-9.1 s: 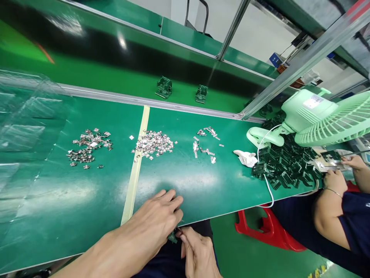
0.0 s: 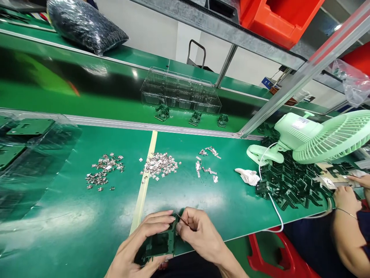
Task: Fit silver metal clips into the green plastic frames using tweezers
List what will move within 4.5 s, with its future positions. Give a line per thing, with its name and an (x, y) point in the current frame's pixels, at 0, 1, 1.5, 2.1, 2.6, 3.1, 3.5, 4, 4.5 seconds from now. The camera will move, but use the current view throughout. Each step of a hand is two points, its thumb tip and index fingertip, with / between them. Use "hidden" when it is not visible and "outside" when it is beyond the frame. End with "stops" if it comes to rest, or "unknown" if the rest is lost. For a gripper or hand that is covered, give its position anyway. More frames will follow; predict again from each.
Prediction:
green plastic frame: (160, 240) (151, 232) (147, 229) (156, 223) (157, 222) (163, 227) (165, 228) (167, 221) (167, 221)
thin dark tweezers: (182, 220) (171, 230) (175, 208) (180, 188) (181, 193) (179, 215) (179, 215) (193, 212) (189, 209)
small square silver clip: hidden hidden hidden (175, 191) (172, 202) (169, 217) hidden hidden hidden
left hand: (170, 246)/(170, 229) (150, 230)/(153, 215) (159, 225)/(151, 216) (164, 231)/(157, 203) (166, 230)/(157, 202) (171, 235)/(165, 207) (173, 235)/(171, 207) (112, 186)/(117, 189) (137, 202)/(142, 210)
right hand: (177, 226)/(186, 230) (175, 239)/(163, 230) (179, 162)/(176, 162) (182, 187)/(179, 188) (180, 193)/(180, 199) (179, 216)/(177, 220) (183, 214)/(180, 219) (180, 212)/(183, 213) (180, 215)/(180, 221)

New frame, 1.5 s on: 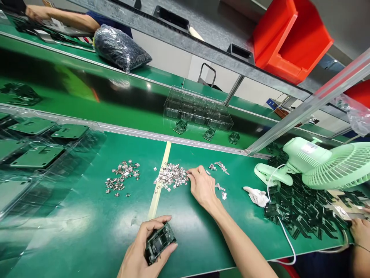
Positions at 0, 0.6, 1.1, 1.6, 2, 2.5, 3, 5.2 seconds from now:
green plastic frame: (160, 242) (168, 236) (168, 235) (175, 242) (178, 242) (180, 236) stops
thin dark tweezers: (185, 223) (190, 201) (192, 207) (191, 230) (191, 230) (205, 229) (203, 225) (201, 255)
small square silver clip: hidden (185, 204) (183, 215) (181, 232) hidden hidden hidden hidden
small silver spring clip: hidden hidden hidden hidden hidden hidden (156, 217) (188, 263)
left hand: (170, 239)/(162, 229) (173, 247)/(168, 215) (175, 246)/(169, 214) (180, 252)/(177, 220) (183, 252)/(183, 221) (128, 193)/(131, 196) (153, 212)/(155, 220) (177, 268)/(194, 262)
right hand: (191, 175)/(187, 174) (192, 200)/(189, 201) (190, 207)/(190, 213) (191, 232)/(190, 235) (195, 230)/(191, 234) (194, 227)/(194, 229) (196, 230)/(193, 237) (184, 271)/(190, 270)

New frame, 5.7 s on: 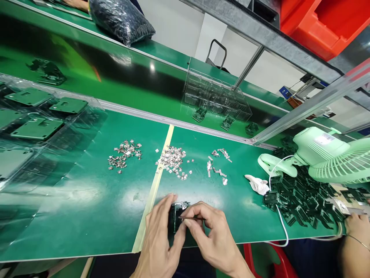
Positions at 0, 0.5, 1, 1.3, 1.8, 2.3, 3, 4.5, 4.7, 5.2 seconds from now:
green plastic frame: (178, 219) (180, 221) (181, 220) (182, 221) (182, 222) (184, 225) (192, 240) (189, 251) (188, 254) (188, 251)
thin dark tweezers: (191, 219) (193, 212) (192, 211) (193, 212) (196, 217) (199, 218) (205, 238) (190, 250) (190, 254) (185, 252)
left hand: (177, 221)/(174, 196) (177, 215)/(187, 193) (179, 215)/(189, 194) (180, 217)/(191, 196) (180, 217)/(190, 196) (181, 220)/(194, 195) (172, 236)/(198, 228) (177, 244)/(188, 247) stops
right hand: (189, 219)/(187, 224) (189, 212)/(188, 219) (191, 213)/(189, 219) (191, 213)/(189, 220) (191, 214)/(189, 217) (192, 214)/(192, 219) (205, 243)/(195, 247) (195, 263)/(184, 248) (196, 261)/(182, 255) (191, 257)/(179, 254)

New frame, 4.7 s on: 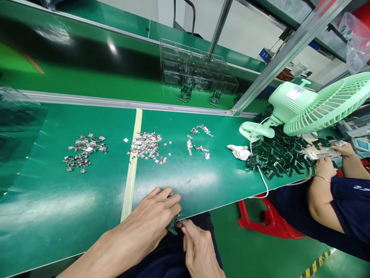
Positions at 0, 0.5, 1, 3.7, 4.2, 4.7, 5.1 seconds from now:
green plastic frame: (175, 224) (173, 222) (174, 218) (141, 78) stops
green plastic frame: hidden hidden hidden hidden (146, 184) (146, 184) (150, 197)
thin dark tweezers: (180, 223) (177, 223) (178, 220) (197, 144) (172, 185) (176, 196) (178, 180)
long silver metal clip: hidden hidden hidden (190, 151) (163, 205) (162, 209) (167, 187)
right hand: (186, 227)/(174, 226) (182, 225)/(171, 226) (182, 226)/(171, 224) (191, 151)/(190, 154) (165, 195)/(165, 198) (161, 206)/(169, 207) (168, 183)/(173, 190)

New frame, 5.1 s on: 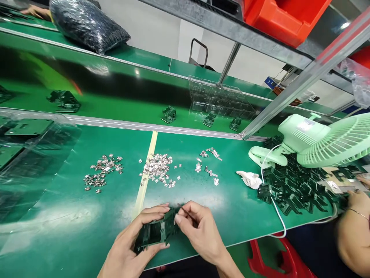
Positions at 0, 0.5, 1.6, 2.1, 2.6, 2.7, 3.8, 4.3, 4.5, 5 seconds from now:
green plastic frame: (157, 230) (154, 242) (150, 234) (152, 227) (156, 231) (158, 233) (162, 220) stops
thin dark tweezers: (186, 212) (185, 215) (169, 233) (181, 181) (175, 213) (175, 215) (186, 223) (151, 255) (160, 253) (171, 248)
long silver metal clip: (175, 219) (172, 227) hidden hidden hidden hidden hidden hidden hidden hidden
small square silver clip: hidden hidden hidden (175, 184) (166, 220) (166, 221) hidden hidden hidden hidden
small silver spring clip: hidden hidden hidden hidden hidden hidden (96, 188) (140, 238) (147, 239) (163, 243)
left hand: (166, 235)/(164, 219) (163, 246)/(165, 227) (151, 234)/(153, 218) (161, 234)/(150, 201) (167, 235)/(161, 204) (170, 237)/(164, 206) (100, 188)/(101, 194) (135, 238)/(144, 239) (143, 239)/(150, 244) (155, 243)/(162, 245)
right hand: (177, 215)/(181, 224) (170, 226)/(178, 229) (175, 237)/(163, 241) (178, 183)/(177, 184) (171, 216)/(171, 223) (172, 221)/(171, 226) (177, 221)/(178, 213) (150, 240)/(141, 246) (159, 240)/(148, 249) (171, 239)/(164, 250)

